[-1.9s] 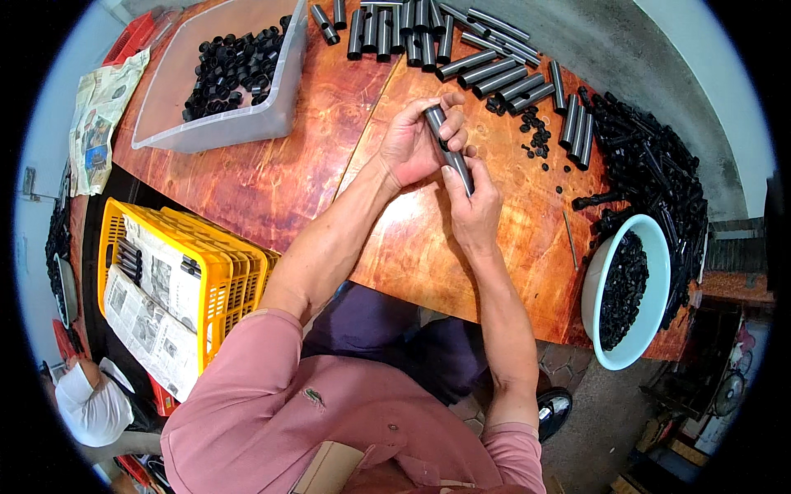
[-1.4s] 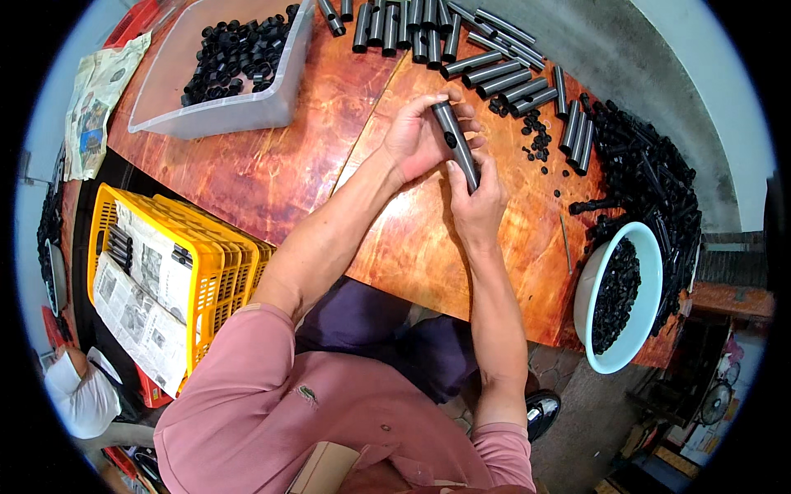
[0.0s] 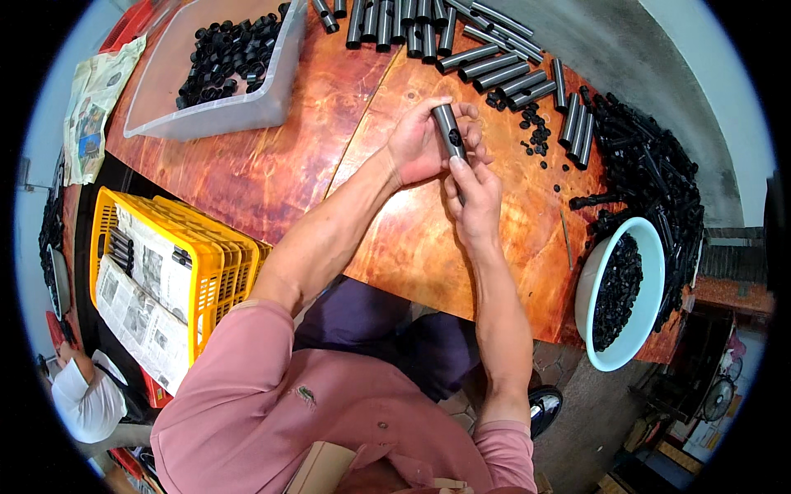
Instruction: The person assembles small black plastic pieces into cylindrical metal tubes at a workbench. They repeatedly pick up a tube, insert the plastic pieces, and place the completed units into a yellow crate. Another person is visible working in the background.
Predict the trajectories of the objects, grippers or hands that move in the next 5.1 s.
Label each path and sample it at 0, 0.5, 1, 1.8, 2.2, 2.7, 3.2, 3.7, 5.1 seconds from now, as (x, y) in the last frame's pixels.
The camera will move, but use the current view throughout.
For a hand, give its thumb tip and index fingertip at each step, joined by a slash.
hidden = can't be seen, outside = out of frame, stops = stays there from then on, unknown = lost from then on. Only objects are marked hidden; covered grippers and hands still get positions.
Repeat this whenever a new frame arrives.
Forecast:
dark metal tube with side hole: (454, 148) (453, 147) (476, 134) (460, 130) (462, 147) (458, 155) (472, 166) (475, 168) (468, 165)
small black plastic button: hidden hidden hidden hidden (499, 138) (493, 146) (512, 146) (492, 150) (475, 141)
left hand: (448, 95)/(477, 115) (442, 97)/(458, 123) (458, 103)/(481, 119) (454, 94)/(472, 105) (491, 135)/(489, 127) (489, 144)/(484, 151) (482, 137)/(498, 144) (483, 137)/(499, 145) (476, 126)/(502, 140)
right hand: (455, 160)/(448, 169) (450, 161)/(468, 153) (470, 148)/(471, 148) (527, 121)/(532, 118) (505, 134)/(500, 128) (499, 144)/(498, 138) (517, 146)/(520, 138) (500, 149)/(499, 142) (515, 142)/(510, 144)

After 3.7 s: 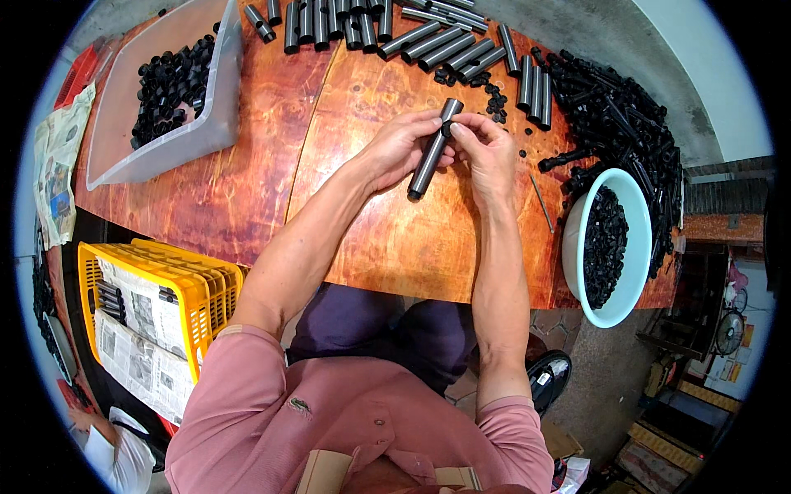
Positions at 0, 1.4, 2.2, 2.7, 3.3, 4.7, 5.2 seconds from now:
small black plastic button: (447, 127) (428, 122) (429, 119) (431, 118) hidden hidden hidden
left hand: (436, 117)/(454, 121) (426, 107)/(456, 115) (426, 101)/(455, 114) (426, 101)/(451, 107) (429, 103)/(452, 114) (458, 130)/(461, 108) (445, 112)/(447, 98)
right hand: (455, 125)/(454, 119) (469, 116)/(465, 118) (469, 116)/(465, 119) (467, 117)/(462, 119) (465, 118)/(461, 119) (479, 120)/(475, 119) (437, 134)/(452, 116)

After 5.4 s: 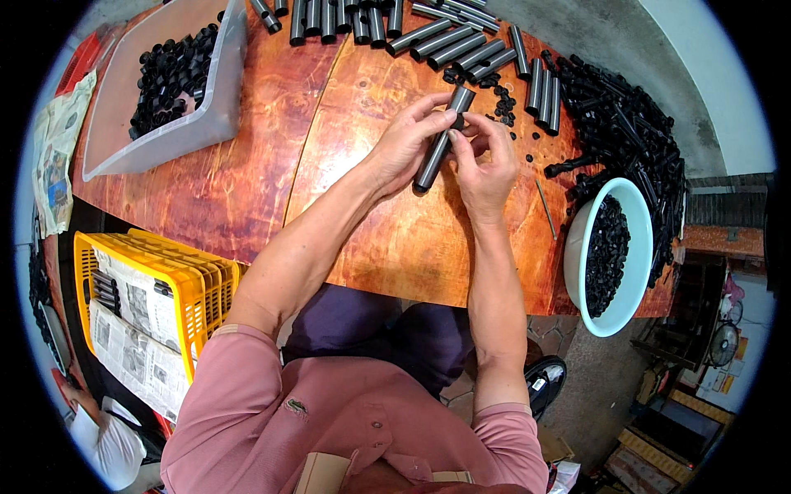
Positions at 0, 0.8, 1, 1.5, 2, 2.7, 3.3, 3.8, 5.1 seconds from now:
dark metal tube with side hole: (444, 138) (442, 139) (441, 142) (433, 143) (444, 157) (437, 131) (435, 137) (430, 135) (422, 144)
left hand: (448, 111)/(457, 99) (454, 112)/(460, 105) (457, 116)/(461, 107) (442, 107)/(453, 120) (458, 124)/(470, 138) (438, 146)/(454, 115) (435, 149)/(448, 127) (435, 151)/(440, 126) (443, 156)/(443, 136)
right hand: (453, 133)/(467, 117) (458, 130)/(465, 115) (452, 131)/(464, 116) (470, 129)/(484, 114) (483, 122)/(483, 114) (460, 124)/(459, 116) (455, 136)/(453, 126) (452, 136)/(450, 124) (446, 94)/(443, 104)

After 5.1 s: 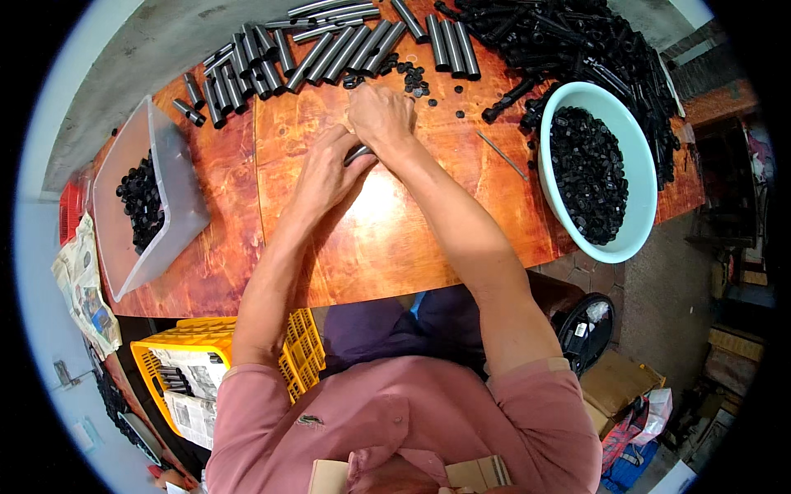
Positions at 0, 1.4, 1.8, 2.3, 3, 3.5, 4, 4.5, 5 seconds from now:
dark metal tube with side hole: (357, 153) (321, 173) (326, 163) (235, 343) (222, 378) (224, 377) (223, 378) (224, 375) (220, 370)
left hand: (374, 157)/(367, 139) (318, 121)/(342, 125) (328, 117)/(349, 124) (263, 298)/(261, 272) (229, 354)/(227, 359) (234, 356)/(222, 359) (223, 358)/(218, 353) (224, 356)/(221, 351) (222, 344)/(208, 337)
right hand: (359, 97)/(365, 106) (392, 69)/(382, 94) (397, 65)/(391, 86) (407, 54)/(401, 67) (412, 52)/(406, 59) (408, 54)/(400, 61) stops

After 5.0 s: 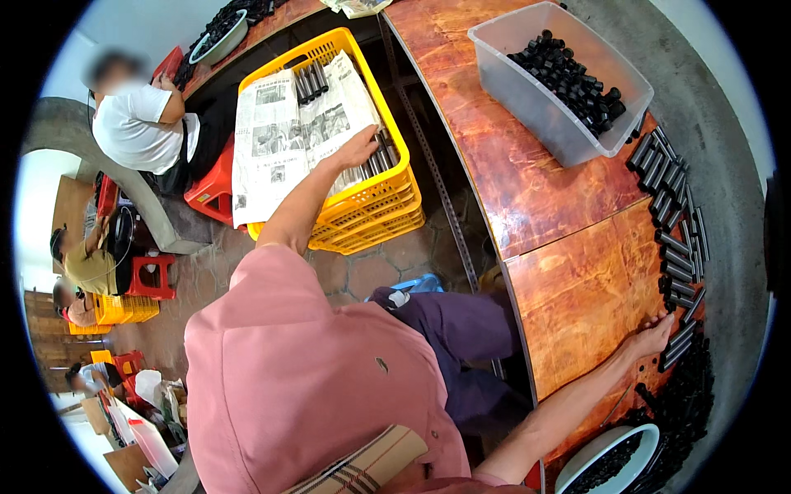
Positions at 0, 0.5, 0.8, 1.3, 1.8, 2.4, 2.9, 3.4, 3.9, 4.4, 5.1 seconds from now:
dark metal tube with side hole: (672, 243) (672, 243) (672, 243) (672, 243) (672, 243) (667, 241) (665, 270) (640, 297) (649, 253) (645, 241) (635, 280)
long black plastic insert: (648, 399) (648, 399) (648, 399) (648, 399) (648, 399) (648, 399) (648, 399) (648, 399) (648, 399) (648, 367) (641, 304)
left hand: (376, 144)/(376, 125) (381, 145)/(379, 128) (376, 147)/(372, 121) (362, 101)/(347, 77) (629, 286)/(651, 274) (648, 236)/(659, 227) (664, 268)/(664, 270) (638, 288)/(639, 286) (654, 233)/(655, 234) (654, 226)/(659, 237) (645, 297)/(647, 296)
right hand: (673, 315)/(664, 310) (666, 311)/(660, 306) (669, 313)/(654, 312) (667, 311)/(651, 309) (671, 336)/(653, 325) (671, 317)/(651, 312) (670, 318)/(652, 312) (668, 311)/(662, 302) (636, 283)/(636, 287) (646, 375)/(646, 378) (664, 303)/(663, 299)

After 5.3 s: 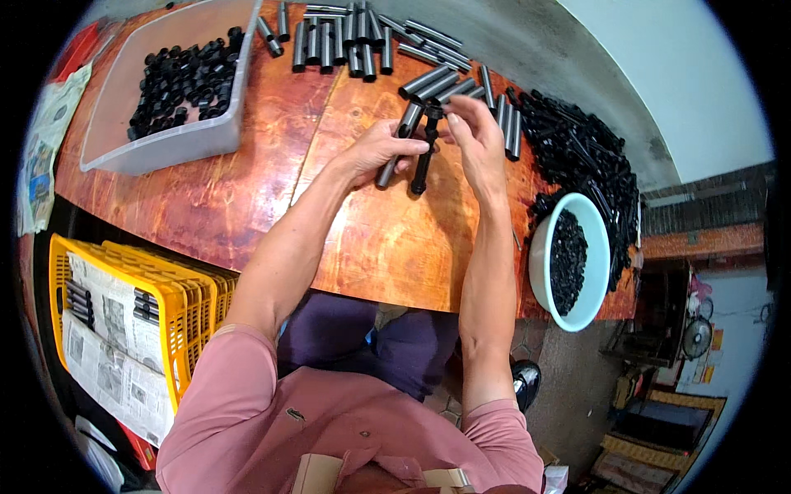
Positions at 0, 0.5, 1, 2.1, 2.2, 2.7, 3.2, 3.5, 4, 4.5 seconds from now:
dark metal tube with side hole: (398, 144) (385, 131) (383, 127) (342, 90) (346, 90) (343, 89) (342, 87) (344, 88) (358, 94) (380, 92)
long black plastic insert: (426, 151) (412, 126) (412, 128) (388, 153) (389, 153) (380, 154) (374, 155) (375, 157) (381, 156) (394, 151)
left hand: (427, 146)/(427, 139) (412, 121)/(407, 119) (407, 115)/(405, 115) (323, 72)/(342, 69) (325, 71)/(344, 66) (324, 70)/(342, 64) (322, 69)/(349, 60) (326, 69)/(353, 62) (342, 73)/(365, 70) (371, 85)/(393, 84)
right hand: (454, 114)/(450, 104) (407, 158)/(412, 150) (417, 154)/(411, 149) (398, 172)/(401, 160) (398, 170)/(402, 160) (385, 173)/(389, 165) (379, 175)/(380, 165) (379, 176)/(381, 165) (383, 170)/(386, 161) (393, 165)/(397, 159)

